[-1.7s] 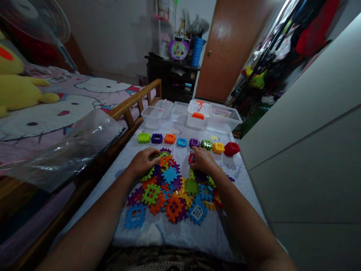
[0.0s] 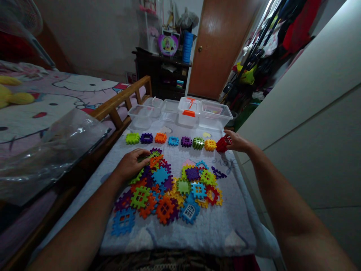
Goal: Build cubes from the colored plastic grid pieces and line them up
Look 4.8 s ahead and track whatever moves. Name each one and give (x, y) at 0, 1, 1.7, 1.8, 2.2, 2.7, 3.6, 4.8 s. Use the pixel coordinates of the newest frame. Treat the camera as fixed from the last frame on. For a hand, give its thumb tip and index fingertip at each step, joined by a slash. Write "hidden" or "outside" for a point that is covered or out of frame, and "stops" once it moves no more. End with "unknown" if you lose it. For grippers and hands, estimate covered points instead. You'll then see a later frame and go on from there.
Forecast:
lime green grid piece: (208, 178) (205, 170) (198, 169) (199, 168) (193, 160) (184, 161) (187, 163) (187, 163)
dark purple solid grid piece: (192, 174) (192, 174) (192, 174) (192, 174) (192, 174) (187, 168) hidden hidden
right hand: (227, 147)/(222, 132) (209, 176)/(203, 166) (200, 168)/(197, 165) (201, 166)/(200, 163) (195, 159)/(194, 154) (186, 170)/(187, 153) (198, 169)/(197, 162) (197, 169)/(194, 168)

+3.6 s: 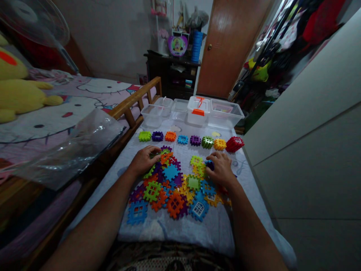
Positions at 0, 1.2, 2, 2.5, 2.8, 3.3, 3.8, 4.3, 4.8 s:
lime green grid piece: (196, 161) (196, 161) (196, 161) (196, 160) (196, 159) (196, 159) (197, 160) (189, 158) (190, 158)
lime green grid piece: (199, 171) (197, 169) (186, 168) (186, 167) (187, 168) (196, 161) (197, 162) (189, 160) (190, 160)
left hand: (162, 156)/(162, 152) (161, 156)/(161, 152) (162, 156)/(161, 152) (162, 156)/(161, 153) (162, 156)/(161, 153) (162, 156)/(162, 153) (162, 156)/(162, 153) (161, 152)/(160, 148) (186, 164)/(189, 153)
right hand: (207, 168)/(206, 161) (206, 167)/(204, 166) (203, 165)/(199, 164) (188, 174)/(186, 161) (193, 167)/(189, 163) (202, 163)/(199, 161) (201, 166)/(197, 153) (193, 164)/(192, 151) (198, 163)/(194, 153)

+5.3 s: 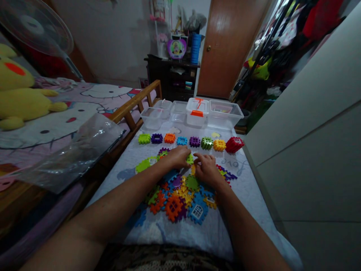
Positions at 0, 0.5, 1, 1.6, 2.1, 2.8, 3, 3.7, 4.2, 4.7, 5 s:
lime green grid piece: (190, 159) (191, 159) (191, 159) (183, 152) (144, 135) (145, 136) (145, 136) (145, 136) (145, 136) (144, 136) (141, 137)
lime green grid piece: (190, 160) (190, 161) (191, 160) (184, 153) (145, 137) (146, 138) (146, 138) (146, 138) (146, 138) (145, 138) hidden
left hand: (190, 166)/(188, 157) (190, 165)/(189, 157) (191, 165)/(190, 157) (184, 159)/(184, 148) (145, 141)/(146, 133) (144, 142)/(148, 134) (144, 143)/(149, 134) (143, 144)/(149, 136) (142, 143)/(148, 137) (142, 143)/(149, 132) (145, 145)/(150, 135)
right hand: (199, 167)/(193, 156) (205, 163)/(199, 153) (199, 166)/(193, 156) (207, 162)/(203, 154) (208, 161)/(204, 154) stops

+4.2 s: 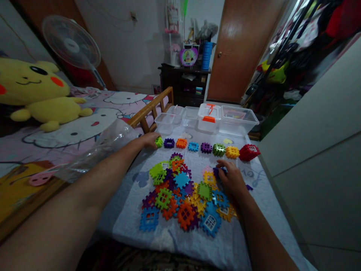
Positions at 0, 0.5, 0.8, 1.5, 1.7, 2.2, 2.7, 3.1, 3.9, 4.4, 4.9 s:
dark purple solid grid piece: (219, 172) (219, 172) (219, 172) (219, 171) (219, 171) (219, 171) (219, 171) (220, 173) (214, 169) (203, 168) (201, 165)
lime green solid grid piece: (156, 171) (156, 171) (156, 171) (161, 171) hidden hidden hidden hidden hidden hidden (166, 168)
left hand: (155, 147)/(160, 141) (155, 147)/(162, 136) (159, 149)/(163, 140) (164, 178)/(168, 167) (161, 169)/(167, 165) (172, 165)/(174, 162) (176, 164)/(179, 159) (179, 167)/(184, 163) (171, 179)/(182, 165) (173, 175)/(184, 163) (199, 170)/(201, 159)
right hand: (221, 170)/(216, 163) (220, 170)/(216, 163) (220, 170)/(215, 163) (219, 170)/(215, 164) (219, 170)/(214, 165) (219, 170)/(214, 165) (219, 170)/(214, 165) (233, 168)/(226, 160) (213, 174)/(214, 163) (207, 172)/(205, 160) (213, 167)/(211, 157)

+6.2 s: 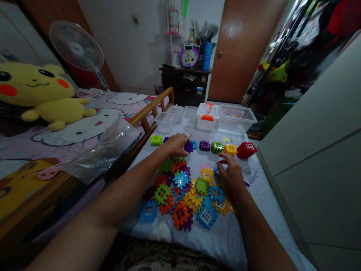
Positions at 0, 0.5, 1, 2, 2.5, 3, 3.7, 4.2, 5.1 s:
dark purple solid grid piece: (188, 148) (169, 139) stops
purple grid piece: (175, 154) (175, 154) (175, 154) (175, 154) (175, 154) (177, 152) (189, 155) (203, 165) (207, 169)
left hand: (186, 153)/(188, 145) (166, 144)/(170, 137) (166, 143)/(170, 137) (171, 141)/(177, 132) (174, 158)/(177, 155) (178, 159)/(179, 149) (186, 157)/(191, 156) (200, 163)/(204, 163) (188, 172)/(195, 158)
right hand: (219, 163)/(217, 156) (219, 164)/(217, 157) (219, 164)/(217, 157) (218, 164)/(217, 158) (217, 165)/(214, 160) (216, 166)/(213, 161) (216, 166)/(213, 161) (206, 171)/(204, 162) (211, 177)/(205, 170)

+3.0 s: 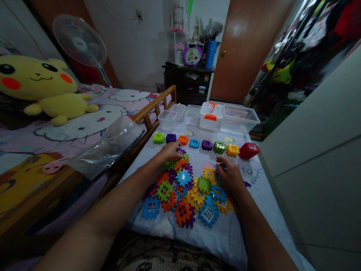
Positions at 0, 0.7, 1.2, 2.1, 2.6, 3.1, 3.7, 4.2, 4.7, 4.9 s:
green solid grid piece: (204, 184) (204, 184) (204, 184) (204, 184) (204, 184) (210, 164) (211, 167) (206, 166) (204, 164) (206, 163)
green grid piece with white window: hidden hidden hidden (189, 164) (191, 163) (193, 164) (210, 164) (206, 164) (204, 163) (206, 161)
purple grid piece: (180, 151) (193, 154) (206, 164) (210, 168) (207, 167) (207, 167) hidden hidden hidden hidden
left hand: (180, 157)/(182, 148) (189, 156)/(194, 155) (202, 162)/(206, 162) (190, 171)/(197, 157) (192, 171)/(196, 154) (195, 172)/(199, 155) (210, 169)/(216, 156) (195, 164)/(201, 146) (170, 151)/(170, 150) (171, 151)/(172, 151)
right hand: (218, 165)/(215, 160) (218, 165)/(215, 161) (209, 170)/(207, 161) (213, 176)/(207, 169) (208, 178)/(205, 180) (215, 167)/(214, 167) (224, 166)/(220, 159) (208, 170)/(209, 157) (204, 169)/(205, 158) (207, 167)/(207, 156)

